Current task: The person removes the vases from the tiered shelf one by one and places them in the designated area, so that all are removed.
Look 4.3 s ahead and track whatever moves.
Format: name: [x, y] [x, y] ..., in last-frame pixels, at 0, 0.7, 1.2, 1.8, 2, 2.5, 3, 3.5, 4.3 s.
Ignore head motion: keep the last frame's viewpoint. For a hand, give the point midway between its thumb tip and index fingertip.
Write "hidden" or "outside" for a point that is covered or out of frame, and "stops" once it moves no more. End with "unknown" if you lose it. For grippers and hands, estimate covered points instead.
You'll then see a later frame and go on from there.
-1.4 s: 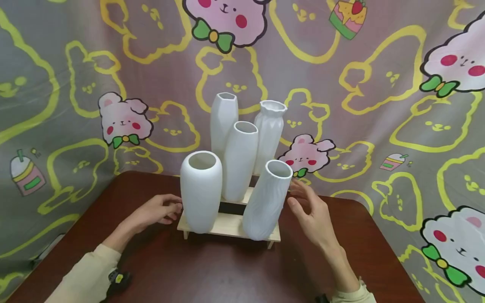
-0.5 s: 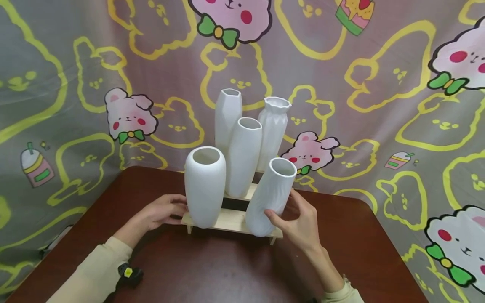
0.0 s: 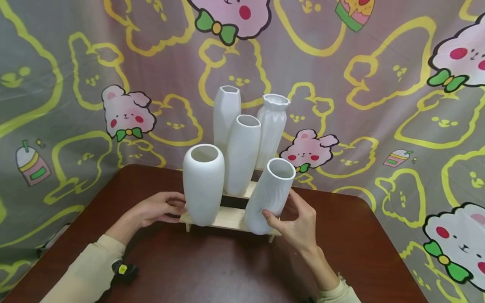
white vase with embossed leaf texture: [270, 196] [286, 191] [309, 183] [342, 176] [351, 175] [363, 180] [370, 186] [376, 192] [376, 194]
right hand: [271, 201] [288, 195] [310, 188] [342, 179] [350, 178] [362, 181] [369, 185] [375, 190] [379, 194]

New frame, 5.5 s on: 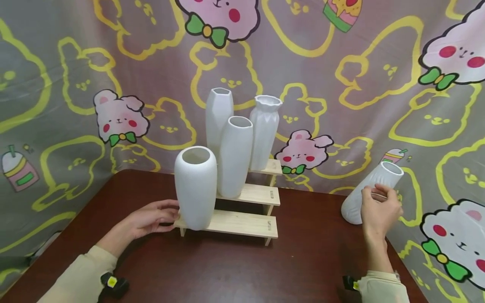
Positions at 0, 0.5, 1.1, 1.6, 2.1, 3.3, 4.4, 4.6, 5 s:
wide smooth oval white vase: [196, 188] [196, 188] [196, 188] [196, 188] [197, 187] [196, 189] [212, 197] [222, 199] [240, 201]
right hand: [374, 186] [332, 181] [270, 196] [223, 201] [198, 198] [193, 199] [209, 210] [220, 211] [235, 215]

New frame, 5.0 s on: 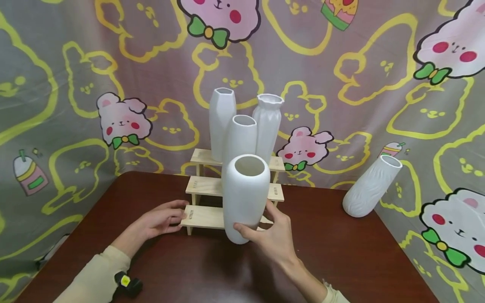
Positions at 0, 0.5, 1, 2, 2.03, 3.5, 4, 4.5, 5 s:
wide smooth oval white vase: [246, 199] [270, 189] [294, 177] [315, 172] [315, 172] [303, 178] stops
right hand: [242, 212] [265, 204] [287, 190] [309, 180] [308, 181] [298, 184] [299, 185] [317, 175] [314, 172]

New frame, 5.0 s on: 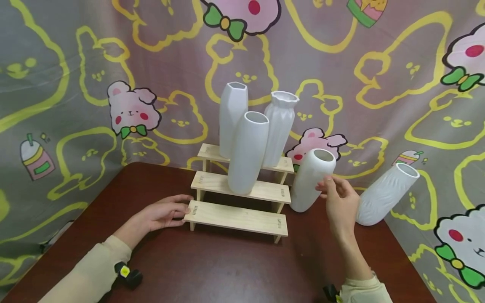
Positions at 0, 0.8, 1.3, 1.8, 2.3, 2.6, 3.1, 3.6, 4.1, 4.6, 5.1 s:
slim smooth white vase: [249, 152] [249, 152] [248, 153] [248, 153] [249, 154] [249, 156] [248, 160] [264, 165] [293, 170] [325, 172] [358, 167]
right hand: [327, 176] [262, 171] [246, 172] [243, 171] [244, 173] [244, 175] [244, 180] [257, 185] [283, 191] [313, 188] [342, 184]

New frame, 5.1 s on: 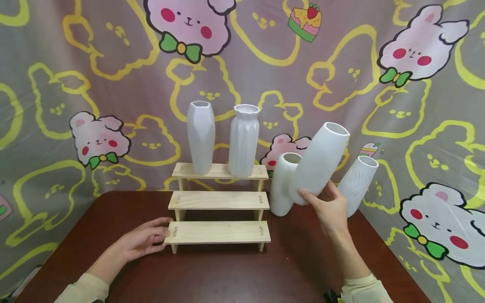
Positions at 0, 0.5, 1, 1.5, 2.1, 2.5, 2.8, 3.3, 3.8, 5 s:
slim smooth white vase: [319, 164] [327, 167] [322, 179] [317, 181] stops
right hand: [308, 182] [319, 183] [318, 193] [314, 194] [316, 197] [316, 199] [320, 199] [332, 186] [317, 177] [250, 146]

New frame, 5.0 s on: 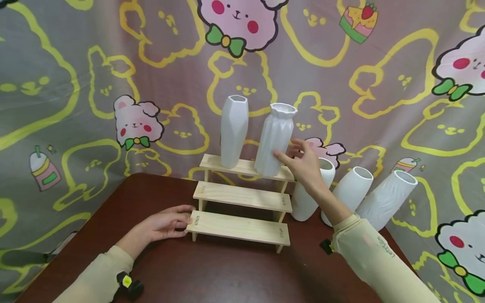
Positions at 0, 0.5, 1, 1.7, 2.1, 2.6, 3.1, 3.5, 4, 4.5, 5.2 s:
ribbed white vase with ruffled rim: [274, 140] [275, 140] [275, 141] [275, 141] [276, 144] [282, 153] [294, 168] [309, 188] [337, 207] [379, 218] [390, 225]
left hand: [192, 215] [191, 215] [192, 215] [192, 215] [192, 214] [192, 214] [192, 213] [192, 214] [193, 214] [193, 196] [200, 206]
right hand: [283, 146] [272, 151] [272, 150] [268, 152] [269, 156] [276, 167] [286, 183] [301, 203] [328, 222] [366, 228] [382, 235]

